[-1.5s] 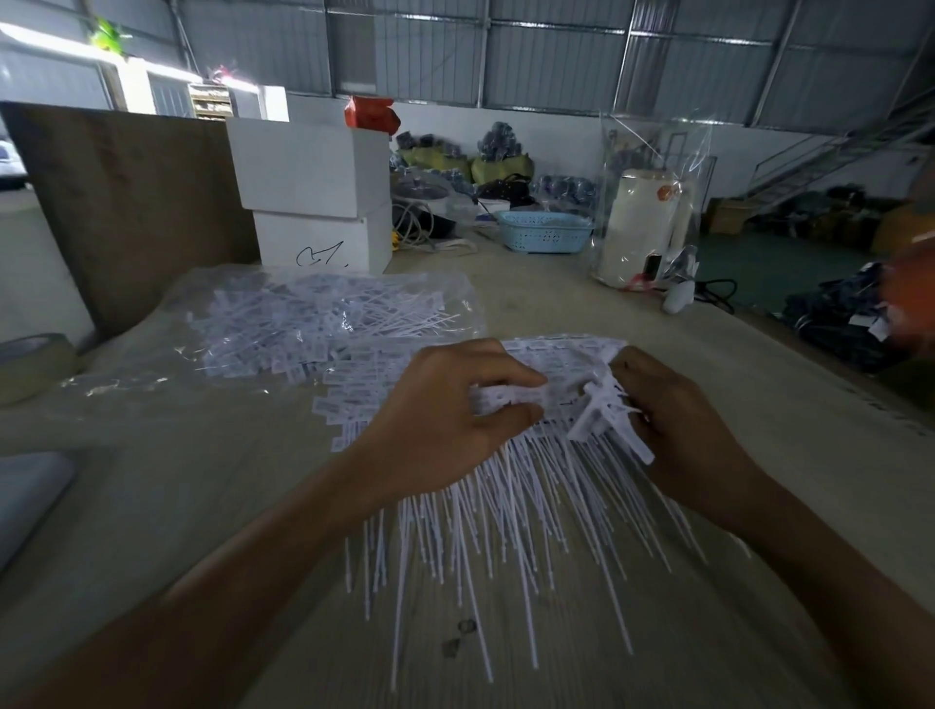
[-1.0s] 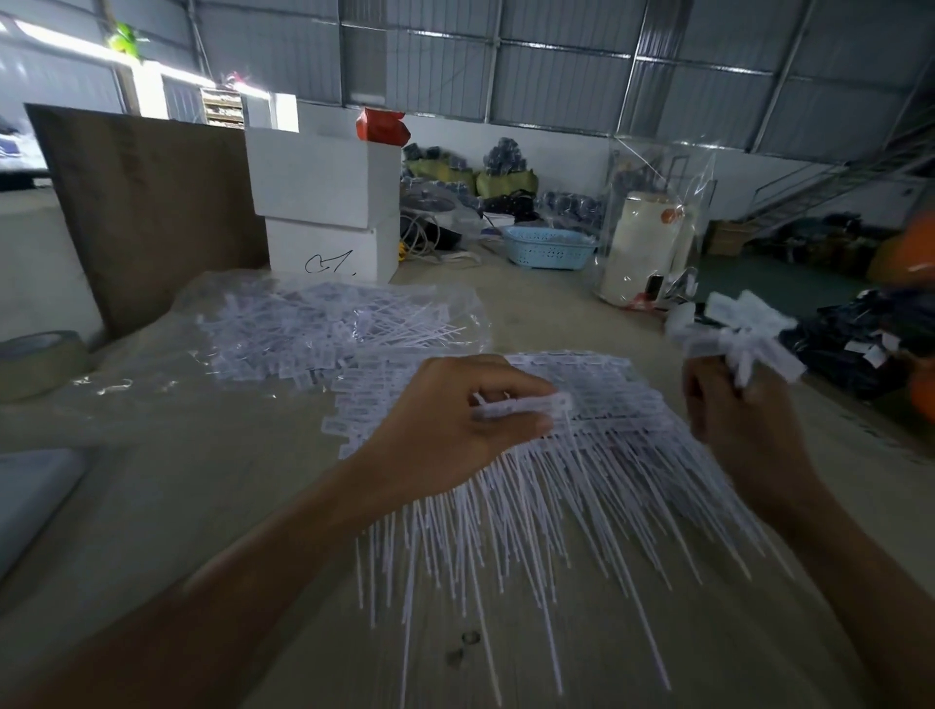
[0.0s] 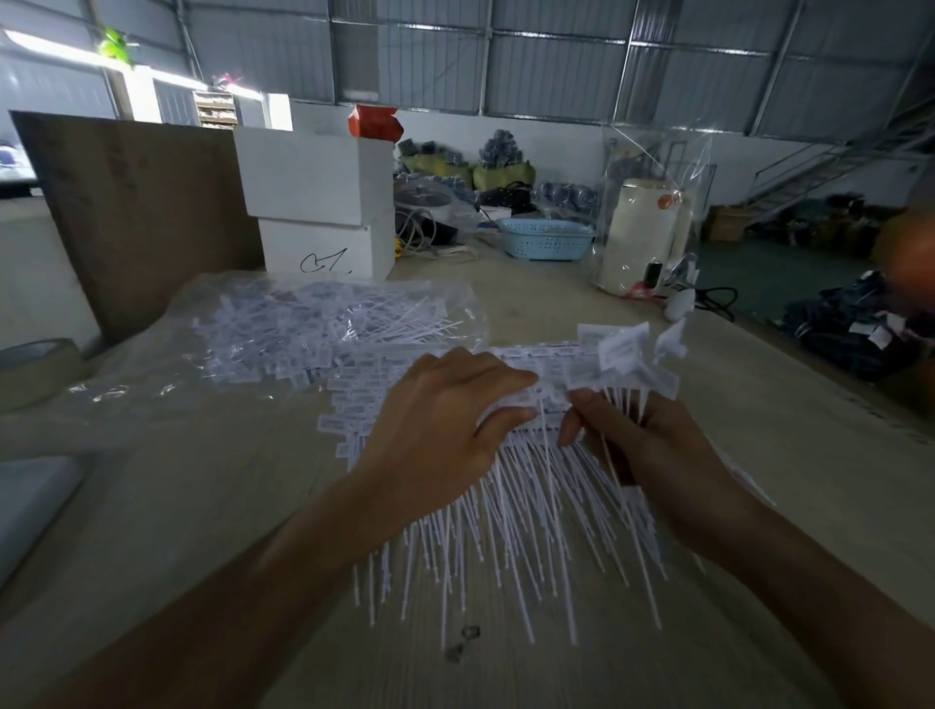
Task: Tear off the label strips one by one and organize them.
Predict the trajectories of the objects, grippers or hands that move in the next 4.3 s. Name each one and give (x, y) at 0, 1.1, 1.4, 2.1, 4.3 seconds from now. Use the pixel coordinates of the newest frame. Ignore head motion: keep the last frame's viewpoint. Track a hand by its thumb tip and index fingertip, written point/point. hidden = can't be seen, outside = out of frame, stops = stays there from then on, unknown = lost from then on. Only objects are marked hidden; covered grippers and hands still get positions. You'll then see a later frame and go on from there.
bunch of white label tags: (628, 361) (640, 378) (638, 364) (734, 319) (629, 414)
short white label strip: (538, 399) (512, 425) (538, 415) (535, 399) (515, 436)
left hand: (527, 407)/(531, 373) (520, 401)/(539, 403) (538, 414)/(545, 403) (532, 401)/(555, 376) (528, 419)/(532, 439)
right hand: (584, 384)/(563, 436) (588, 393)/(565, 429) (600, 384)/(577, 427) (682, 332)/(659, 384) (570, 436)/(556, 449)

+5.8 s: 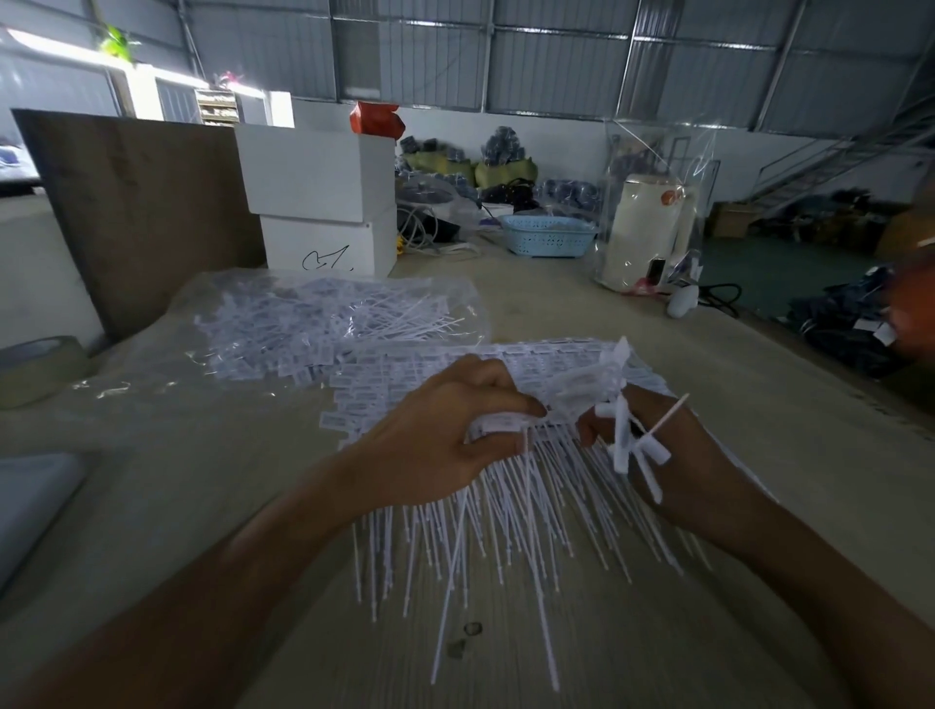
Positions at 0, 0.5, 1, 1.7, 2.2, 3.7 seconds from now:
bunch of white label tags: hidden hidden (639, 397) (665, 349) (675, 337) (640, 359)
short white label strip: (514, 421) (521, 420) (533, 416) (553, 384) (557, 390) (548, 382)
left hand: (526, 435)/(545, 403) (534, 439)/(552, 391) (562, 430)/(566, 377) (521, 389)/(521, 367) (532, 388)/(537, 394) (527, 376)/(531, 351)

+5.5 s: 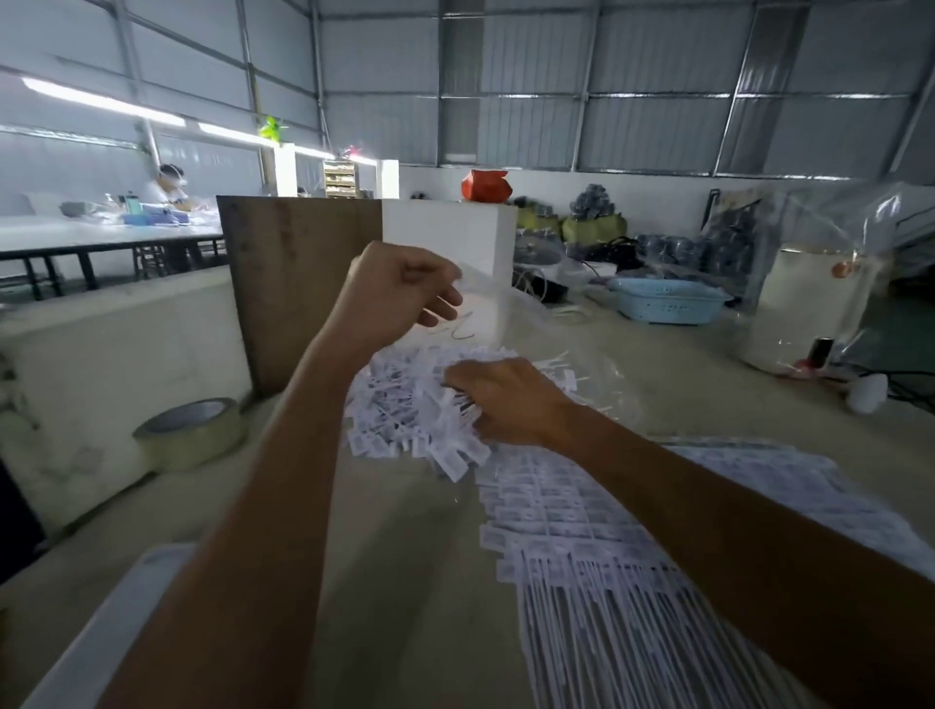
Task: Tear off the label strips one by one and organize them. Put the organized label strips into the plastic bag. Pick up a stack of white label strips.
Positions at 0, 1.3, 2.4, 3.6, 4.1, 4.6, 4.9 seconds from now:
clear plastic bag of label tags: (456, 377) (500, 400) (542, 433) stops
stack of white label strips: (643, 556) (643, 556) (643, 530) (746, 552) (717, 593) (709, 582) (709, 582)
left hand: (450, 273)/(458, 278) (547, 206)/(547, 219) (657, 445)/(651, 453) (729, 525)/(695, 455) (731, 526)/(698, 459) (735, 526)/(699, 461) (756, 510)/(718, 441)
right hand: (463, 413)/(446, 387) (695, 579)/(664, 559) (754, 467)/(752, 446) (871, 487)/(914, 405) outside (839, 491)/(820, 461) (858, 477)/(837, 453)

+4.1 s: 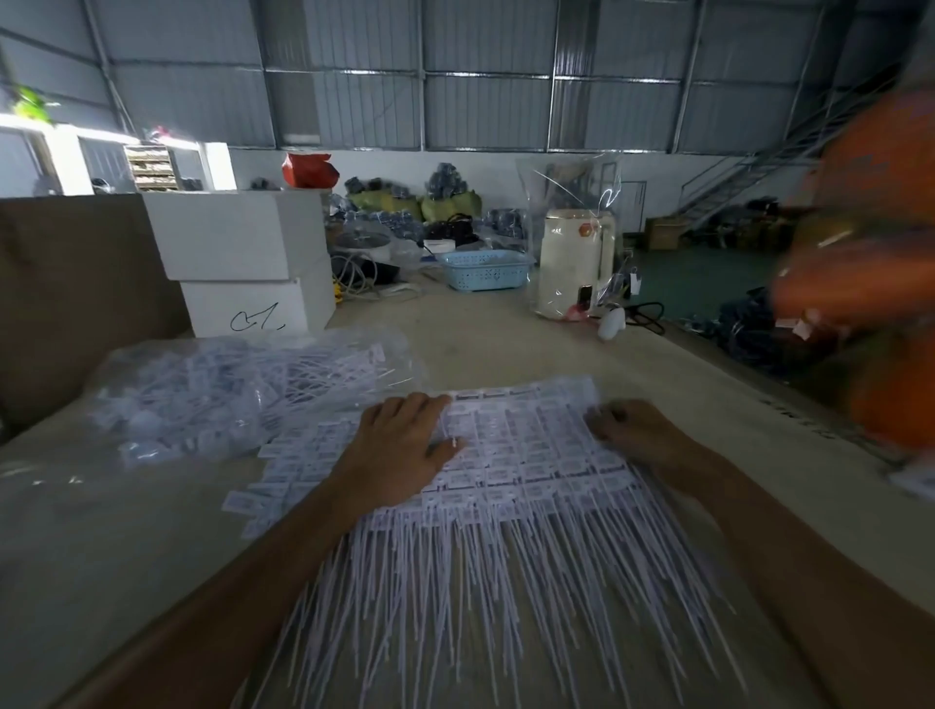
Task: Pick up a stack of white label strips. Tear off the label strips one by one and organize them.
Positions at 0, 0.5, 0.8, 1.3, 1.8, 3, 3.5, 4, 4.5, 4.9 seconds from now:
long white label strip: hidden hidden (473, 381) (438, 294) (384, 436) (356, 438) (387, 418) (368, 277) (361, 217) (190, 213)
left hand: (460, 438)/(445, 394) (459, 438)/(447, 395) (457, 420)/(447, 376) (411, 279)/(427, 264) (356, 426)/(369, 424) (512, 415)/(508, 403) (518, 403)/(512, 400) (440, 282)/(434, 264) (416, 229)/(418, 186) (401, 204)/(398, 179)
right hand: (585, 405)/(600, 436) (535, 396)/(532, 377) (538, 382)/(529, 368) (543, 310)/(530, 288) (525, 446)/(512, 442) (540, 403)/(525, 420) (543, 391)/(533, 407) (474, 253)/(459, 263) (467, 229)/(452, 240) (475, 215)/(456, 194)

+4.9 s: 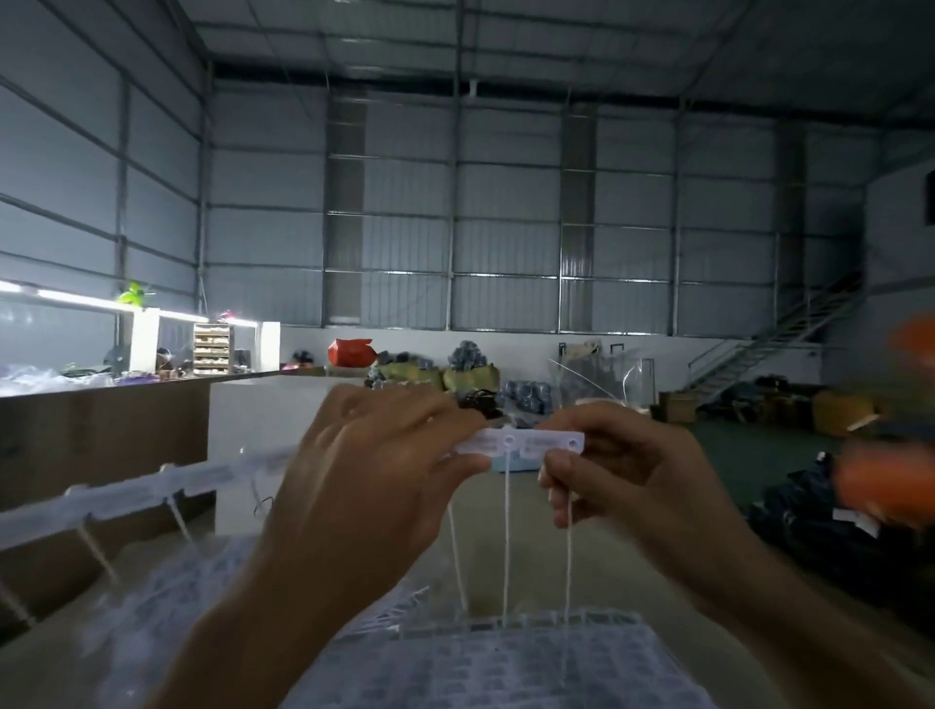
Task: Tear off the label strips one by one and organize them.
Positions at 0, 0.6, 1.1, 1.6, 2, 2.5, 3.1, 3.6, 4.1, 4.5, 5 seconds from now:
long white label strip: (285, 460) (347, 460) (388, 478) (359, 495) (340, 506) (308, 516) (332, 509) (379, 488) (386, 440) (479, 449) (489, 451)
small bunch of white label tags: hidden hidden hidden hidden (585, 433) (535, 430) (570, 407) (565, 399) (547, 422) (548, 418) (563, 400)
left hand: (484, 451)/(478, 422) (494, 449)/(493, 434) (499, 459)/(505, 449) (478, 487)/(497, 473) (516, 457)/(503, 473) (510, 466)/(498, 453) (517, 481)/(514, 428) (499, 465)/(483, 420) (454, 460)/(464, 416) (450, 470)/(468, 434) (482, 465)/(476, 443)
right hand: (556, 463)/(538, 441) (558, 449)/(533, 443) (555, 453)/(542, 451) (540, 457)/(536, 451) (584, 432)/(579, 424) (530, 462)/(505, 455) (554, 450)/(548, 439) (566, 425)/(547, 417) (543, 450)/(520, 448) (539, 450)/(531, 448) (551, 445)/(544, 384)

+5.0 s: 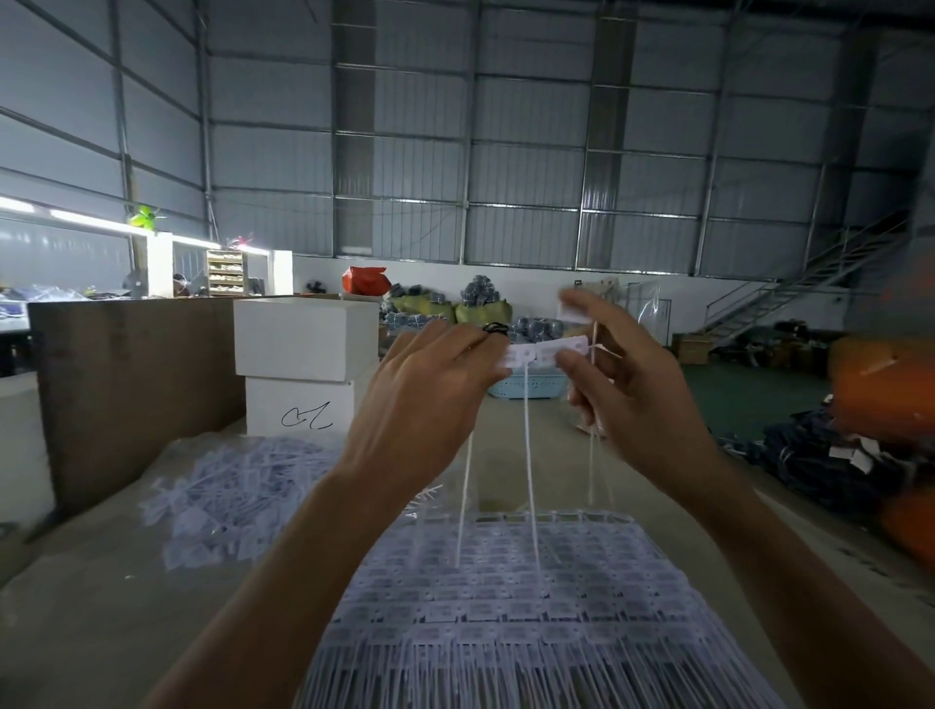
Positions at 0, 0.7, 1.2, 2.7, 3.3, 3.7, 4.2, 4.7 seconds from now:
long white label strip: (504, 355) (403, 343) (374, 373) (402, 352) (393, 354) (423, 364) (389, 364) (407, 369)
small bunch of white label tags: (577, 310) (569, 363) (574, 342) (593, 314) (606, 310) (639, 329) (605, 315) (578, 322)
left hand: (497, 365)/(492, 348) (487, 372)/(494, 349) (505, 384)/(502, 350) (471, 348)/(492, 325) (484, 353)/(501, 331) (511, 361)/(510, 332) (507, 366)/(507, 334) (521, 383)/(529, 359)
right hand: (562, 352)/(560, 294) (564, 383)/(544, 385) (573, 353)/(553, 376) (543, 358)/(568, 369) (554, 347)/(557, 382) (615, 334)/(594, 352) (586, 327)/(566, 366) (543, 373)/(535, 406)

